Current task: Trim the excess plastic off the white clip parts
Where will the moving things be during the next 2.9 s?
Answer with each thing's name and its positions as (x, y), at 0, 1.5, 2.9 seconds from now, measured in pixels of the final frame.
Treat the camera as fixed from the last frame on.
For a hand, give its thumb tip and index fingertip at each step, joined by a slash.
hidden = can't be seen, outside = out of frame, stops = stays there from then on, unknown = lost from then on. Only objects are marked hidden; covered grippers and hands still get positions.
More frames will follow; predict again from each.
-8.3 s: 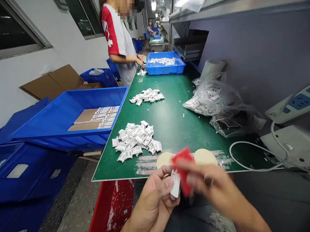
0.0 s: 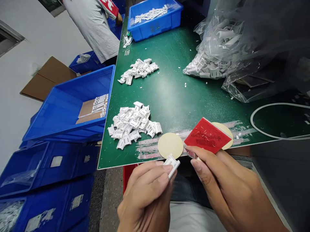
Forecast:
red rectangular pad: (207, 137) (187, 145) (192, 146)
cream-handled utility knife: (197, 158) (187, 177) (186, 179)
right hand: (196, 160)/(185, 148) (169, 193)/(192, 177) (174, 182)/(197, 180)

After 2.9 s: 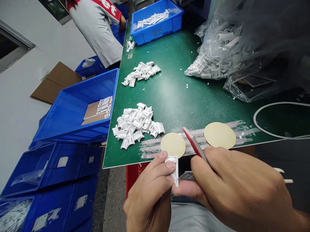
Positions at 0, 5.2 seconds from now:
red rectangular pad: (195, 145) (184, 152)
cream-handled utility knife: (189, 176) (218, 158)
left hand: (170, 184)/(173, 180) (172, 159)/(171, 160)
right hand: (177, 178)/(200, 178) (197, 133)/(197, 120)

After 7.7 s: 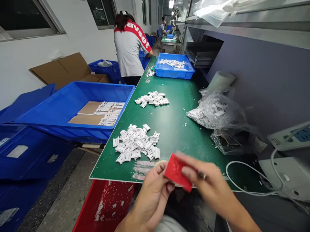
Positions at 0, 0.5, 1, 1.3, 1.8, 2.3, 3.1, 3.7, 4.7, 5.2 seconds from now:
white plastic clip: (165, 174) (170, 174) (166, 173) (163, 172) (169, 193) (169, 181) (172, 184) (175, 193) (162, 175) (166, 181)
red rectangular pad: (179, 172) (196, 187) (177, 179) (217, 171) (186, 206) (189, 160) (197, 190) (181, 163) (210, 151) (193, 171)
cream-handled utility knife: (201, 175) (221, 191) (208, 191) (210, 206) (216, 207) (208, 171) (219, 191) (204, 170) (215, 164) (189, 193)
left hand: (176, 166)/(173, 167) (176, 173)/(170, 173) (175, 183)/(168, 187) (166, 172)/(161, 168) (164, 186)/(172, 183) (161, 184)/(167, 185) (172, 179)/(170, 181) (174, 188)/(172, 192) (164, 174)/(163, 171) (165, 181)/(167, 182)
right hand: (190, 159)/(186, 144) (200, 186)/(192, 177) (195, 159)/(191, 149) (221, 170)/(212, 160) (196, 206)/(189, 188) (187, 165)/(185, 154) (207, 194)/(194, 185) (180, 168)/(175, 161) (213, 160)/(202, 149) (182, 197)/(178, 175)

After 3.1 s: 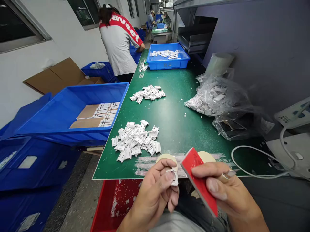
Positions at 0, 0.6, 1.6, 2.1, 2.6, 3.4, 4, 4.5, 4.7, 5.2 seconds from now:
white plastic clip: (173, 177) (178, 185) (163, 168) (166, 175) (169, 177) (170, 183) (163, 173) stops
red rectangular pad: (199, 180) (181, 154) (212, 138) (195, 161) (192, 163) (199, 154) (196, 167) (195, 166) (194, 166) (194, 163)
cream-handled utility knife: (223, 179) (206, 159) (218, 151) (192, 184) (185, 184) (190, 172) (184, 186) (182, 184) (182, 183) (182, 180)
left hand: (173, 172)/(172, 174) (176, 181)/(176, 185) (165, 167)/(163, 165) (166, 174)/(166, 176) (168, 179)/(168, 180) (168, 180)/(168, 185) (167, 162)/(162, 167) (168, 164)/(159, 168) stops
right hand: (209, 184)/(196, 176) (180, 159)/(174, 153) (216, 147)/(203, 137) (186, 188)/(179, 166) (182, 189)/(176, 167) (188, 173)/(182, 159) (188, 186)/(179, 173) (186, 185)/(179, 171) (186, 184)/(179, 170) (184, 182)/(178, 168)

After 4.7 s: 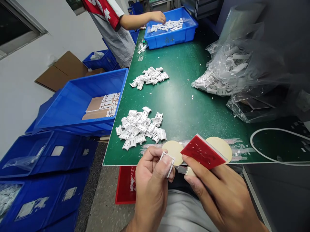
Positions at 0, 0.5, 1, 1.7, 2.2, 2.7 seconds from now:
white plastic clip: (168, 164) (168, 164) (172, 167) (180, 165) (180, 166) (182, 171)
red rectangular pad: (203, 153) (204, 151) (222, 143) (217, 156) (215, 156) (228, 147)
cream-handled utility knife: (189, 172) (190, 169) (204, 159) (201, 175) (201, 176) (208, 163)
left hand: (170, 153)/(164, 157) (173, 153)/(165, 156) (179, 156)/(171, 166) (189, 155)/(178, 161) (187, 154)/(176, 158) (191, 160)/(176, 164)
right hand: (194, 173)/(185, 159) (192, 171)/(185, 156) (205, 163)/(198, 150) (207, 176)/(199, 161) (204, 175)/(196, 159) (210, 167)/(203, 156)

